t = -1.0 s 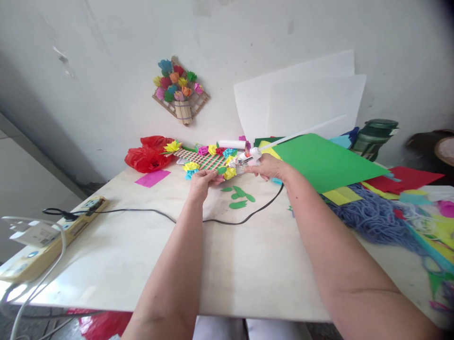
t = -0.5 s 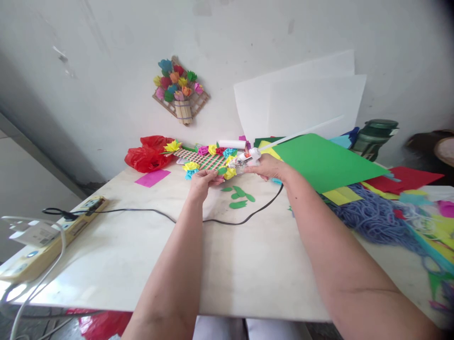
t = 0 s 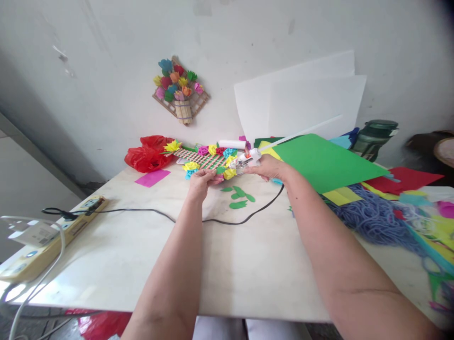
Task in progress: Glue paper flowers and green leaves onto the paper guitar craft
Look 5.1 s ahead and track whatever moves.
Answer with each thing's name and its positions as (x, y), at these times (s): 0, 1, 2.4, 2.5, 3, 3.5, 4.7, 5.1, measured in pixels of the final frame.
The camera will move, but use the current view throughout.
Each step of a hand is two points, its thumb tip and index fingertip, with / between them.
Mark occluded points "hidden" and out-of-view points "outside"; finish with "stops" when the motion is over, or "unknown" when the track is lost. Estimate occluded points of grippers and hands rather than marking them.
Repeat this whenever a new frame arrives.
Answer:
white hot glue gun: (250, 158) (250, 157) (263, 177) (262, 181) (271, 185) stops
left hand: (217, 171)/(214, 173) (218, 172)/(216, 174) (217, 169)/(216, 172) (218, 169)/(217, 174) (218, 169)/(215, 175) (227, 168)/(223, 175) (218, 166)/(220, 165) (221, 182)/(221, 171)
right hand: (242, 172)/(248, 171) (241, 170)/(248, 170) (271, 188)/(265, 180) (271, 191)/(263, 181) (256, 169)/(255, 166) (231, 168)/(228, 168) (234, 162)/(233, 167) (235, 163)/(232, 165)

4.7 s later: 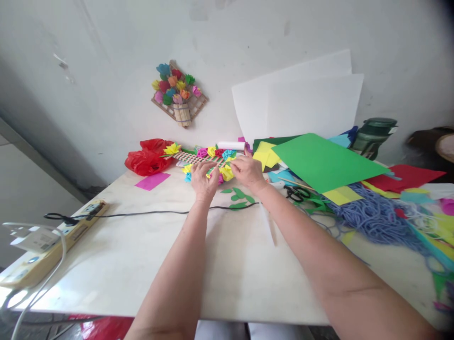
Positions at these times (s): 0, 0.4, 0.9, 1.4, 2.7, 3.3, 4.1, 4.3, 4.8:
green paper leaf: (221, 167) hidden hidden hidden (226, 171) (225, 174) stops
left hand: (217, 168)/(219, 167) (221, 184)/(220, 172) (222, 182)/(221, 173) (221, 180)/(221, 171) (218, 179)/(219, 171) (216, 179)/(218, 170) (214, 180)/(217, 175) stops
right hand: (233, 164)/(232, 169) (234, 165)/(231, 166) (233, 168)/(232, 168) (233, 169)/(232, 169) (233, 171)/(231, 171) (232, 173)/(230, 174) stops

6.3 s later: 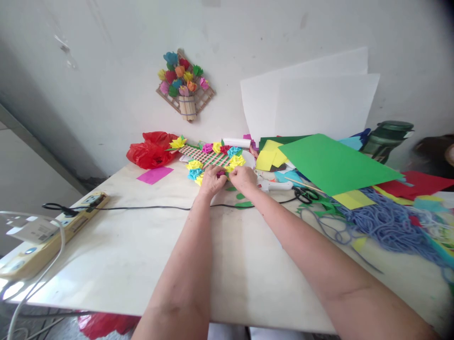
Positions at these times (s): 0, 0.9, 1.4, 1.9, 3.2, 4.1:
left hand: (222, 177)/(227, 173) (223, 180)/(227, 173) (222, 179)/(227, 173) (223, 179)/(225, 172) (225, 180)/(228, 171) (202, 171)/(202, 162)
right hand: (232, 174)/(231, 176) (229, 173)/(233, 177) (230, 173)/(230, 175) (232, 172)/(236, 177) (236, 174)/(239, 175) (244, 178)/(242, 181)

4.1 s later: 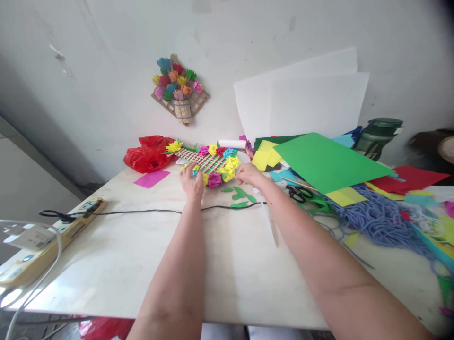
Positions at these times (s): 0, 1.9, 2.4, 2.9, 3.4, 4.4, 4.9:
left hand: (198, 174)/(197, 165) (190, 167)/(196, 169) (206, 173)/(198, 165) (211, 174)/(194, 166) (208, 173)/(204, 170) (211, 175)/(206, 172) unknown
right hand: (239, 179)/(237, 182) (247, 159)/(251, 149) (248, 150)/(253, 146) (250, 151)/(255, 144) (250, 150)/(254, 145) (250, 152)/(252, 151) (250, 152)/(253, 149)

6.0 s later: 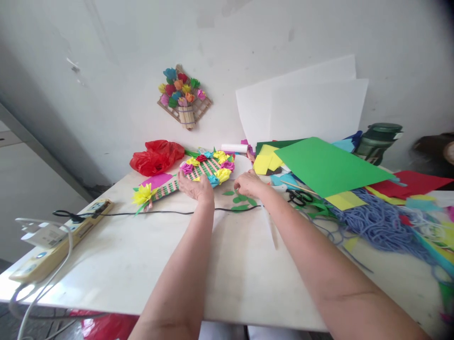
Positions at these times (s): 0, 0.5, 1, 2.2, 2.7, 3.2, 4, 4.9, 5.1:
white hot glue gun: (282, 188) (282, 188) (282, 188) (282, 188) (282, 188) (282, 188) (282, 188) (282, 188) (264, 190)
green paper leaf: hidden (237, 200) (236, 201) (237, 185) (237, 188) (233, 179) (231, 182) (216, 168) (209, 166)
left hand: (202, 177)/(188, 171) (221, 185)/(226, 182) (221, 185)/(226, 183) (235, 187)/(233, 183) (234, 191)/(234, 185) (232, 184)/(229, 178) (230, 171)/(234, 179) (216, 169)/(214, 172) (209, 168)/(208, 172)
right hand: (241, 190)/(235, 191) (244, 207)/(243, 203) (243, 212)/(242, 208) (241, 182)/(237, 181) (244, 171)/(240, 172) unknown

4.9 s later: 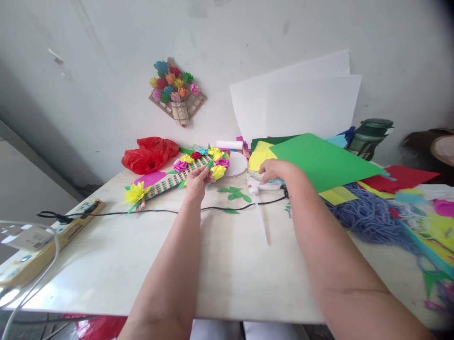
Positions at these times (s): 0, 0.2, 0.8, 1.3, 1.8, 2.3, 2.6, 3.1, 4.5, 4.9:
white hot glue gun: (259, 187) (258, 186) (256, 176) (255, 153) (251, 157) (246, 159) (242, 162) (240, 163) stops
green paper leaf: (210, 165) (202, 163) (202, 162) (230, 176) (218, 171) stops
left hand: (210, 167)/(208, 169) (203, 165)/(202, 169) (202, 165)/(201, 168) (229, 177)/(224, 182) (216, 172)/(213, 175) (214, 172)/(209, 176) stops
right hand: (263, 184)/(260, 178) (265, 190)/(262, 182) (263, 180)/(258, 174) (257, 162)/(256, 165) (248, 168)/(252, 168) (243, 171)/(248, 171) (240, 174)/(244, 172) stops

